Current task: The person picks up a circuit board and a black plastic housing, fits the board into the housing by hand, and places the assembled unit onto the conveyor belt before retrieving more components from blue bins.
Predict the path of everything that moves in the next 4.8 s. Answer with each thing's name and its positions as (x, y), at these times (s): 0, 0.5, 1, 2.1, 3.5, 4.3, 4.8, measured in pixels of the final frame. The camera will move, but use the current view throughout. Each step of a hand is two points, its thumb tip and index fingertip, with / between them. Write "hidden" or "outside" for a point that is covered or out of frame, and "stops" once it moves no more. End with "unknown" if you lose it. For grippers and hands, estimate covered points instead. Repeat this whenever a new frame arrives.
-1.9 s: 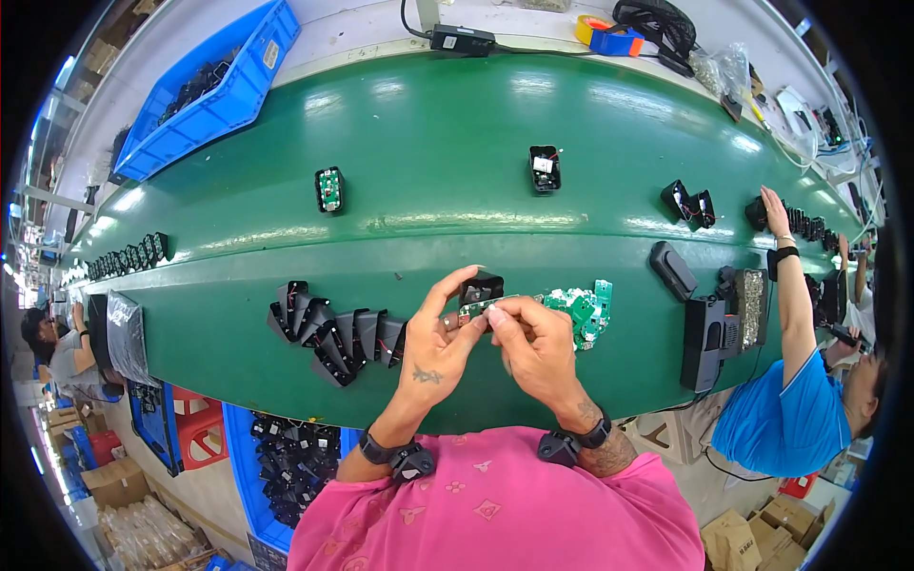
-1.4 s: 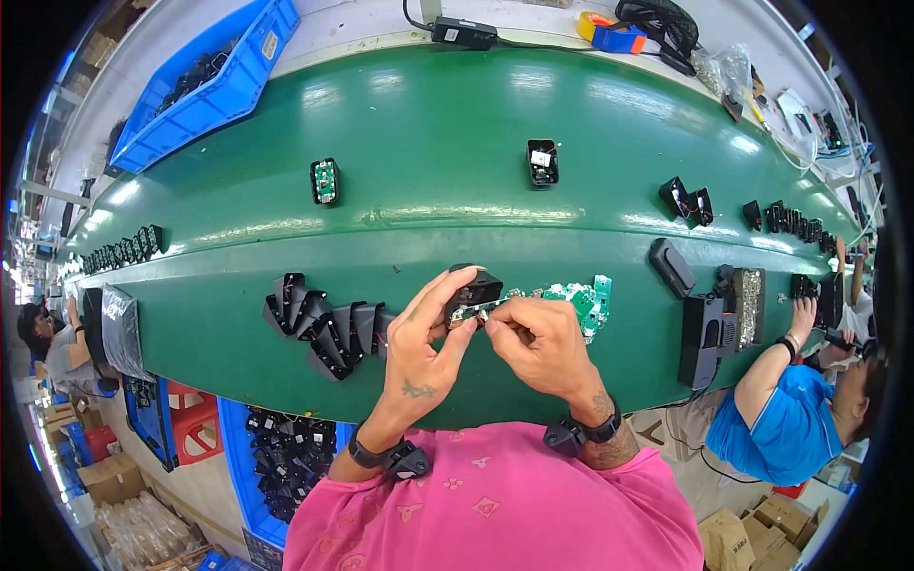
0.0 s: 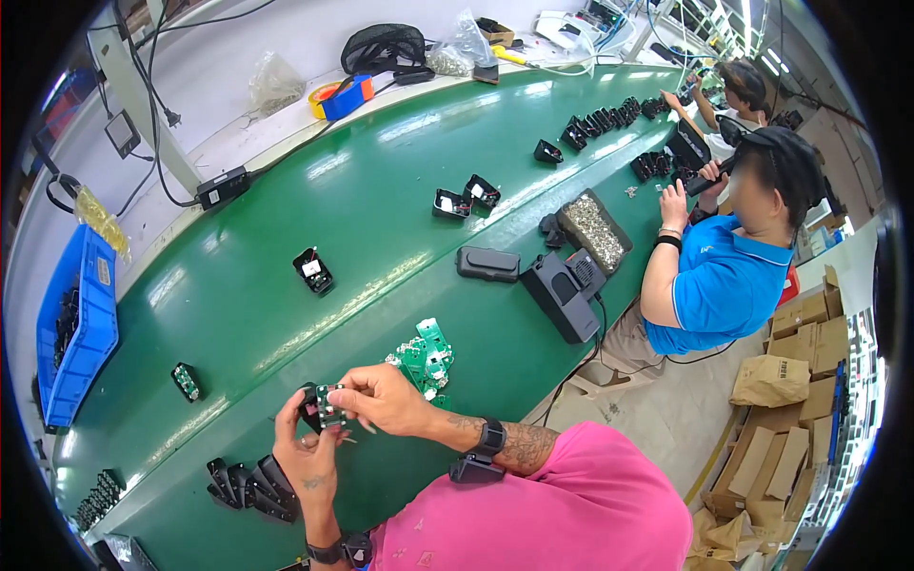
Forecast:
black plastic housing: (316, 407) (307, 409) (301, 420) (258, 391) (178, 388) (164, 402) (164, 402)
green circuit board: (328, 405) (313, 415) (302, 421) (258, 391) (178, 386) (163, 400) (163, 400)
black plastic housing: (313, 271) (313, 271) (313, 271) (313, 271) (313, 271) (310, 364) (322, 399)
green circuit board: hidden hidden hidden hidden hidden (378, 349) (343, 390)
left hand: (331, 422)/(298, 392) (316, 421)/(297, 388) (318, 412)/(310, 391) (265, 379)/(263, 364) (201, 340)/(178, 332) (327, 372)/(314, 329) (343, 393)/(340, 383)
right hand: (332, 394)/(343, 409) (330, 414)/(343, 415) (333, 402)/(325, 386) (408, 377)/(408, 359) (437, 369)/(395, 361) (389, 340)/(378, 334) (355, 382)/(349, 370)

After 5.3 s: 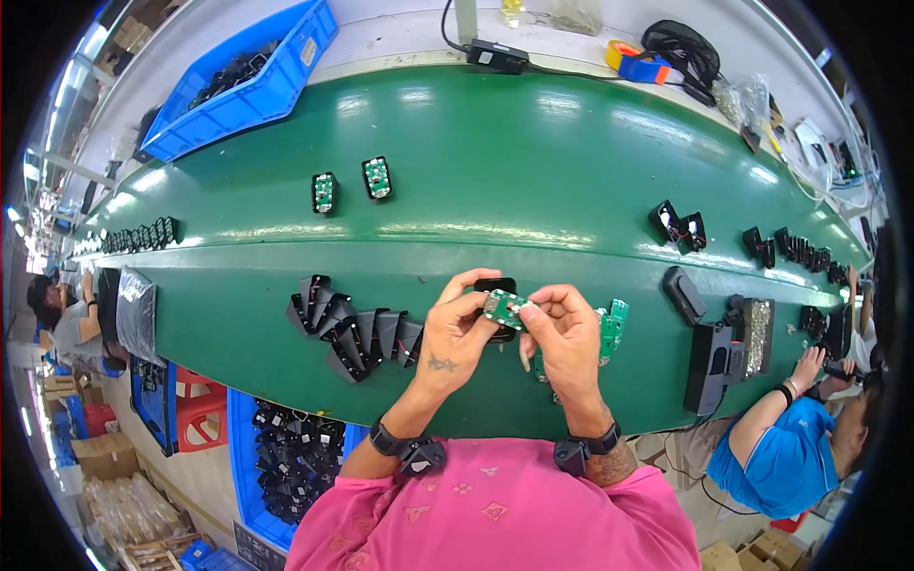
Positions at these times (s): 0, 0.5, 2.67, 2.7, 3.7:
black plastic housing: (496, 304) (507, 306) (476, 288) (472, 287) (497, 302)
green circuit board: (506, 308) (511, 309) (488, 298) (484, 297) (492, 311)
left hand: (503, 313)/(512, 303) (501, 323)/(496, 267) (478, 313)/(470, 268) (474, 310)/(463, 265) (473, 308)/(483, 265)
right hand: (529, 307)/(533, 300) (525, 312)/(531, 299) (501, 315)/(511, 316) (501, 308)/(511, 310) (497, 318)/(499, 325)

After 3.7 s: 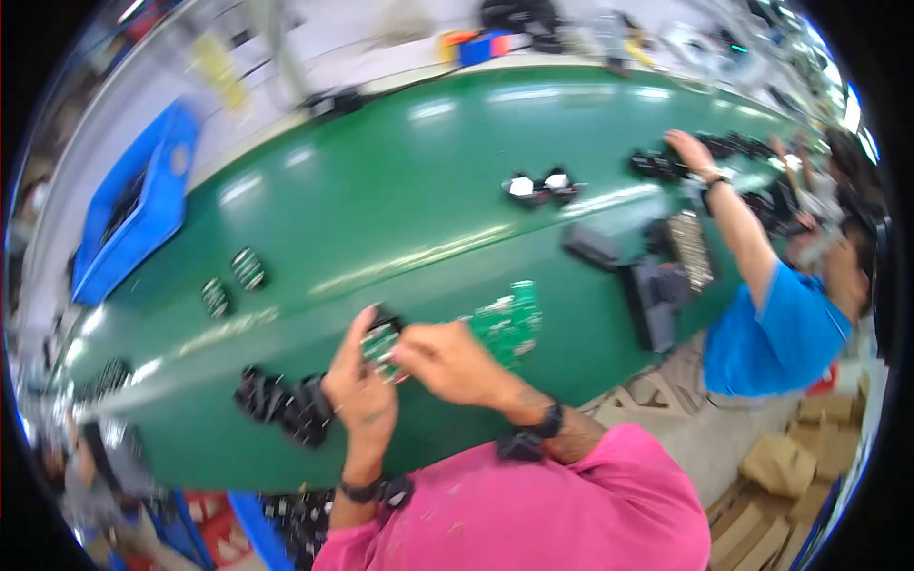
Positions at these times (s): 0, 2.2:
black plastic housing: (383, 340) (279, 264)
green circuit board: (381, 350) (278, 262)
black plastic housing: (523, 188) (381, 345)
left hand: (373, 351)/(362, 311) (393, 353)/(375, 308)
right hand: (393, 352)/(402, 357) (448, 345)/(420, 315)

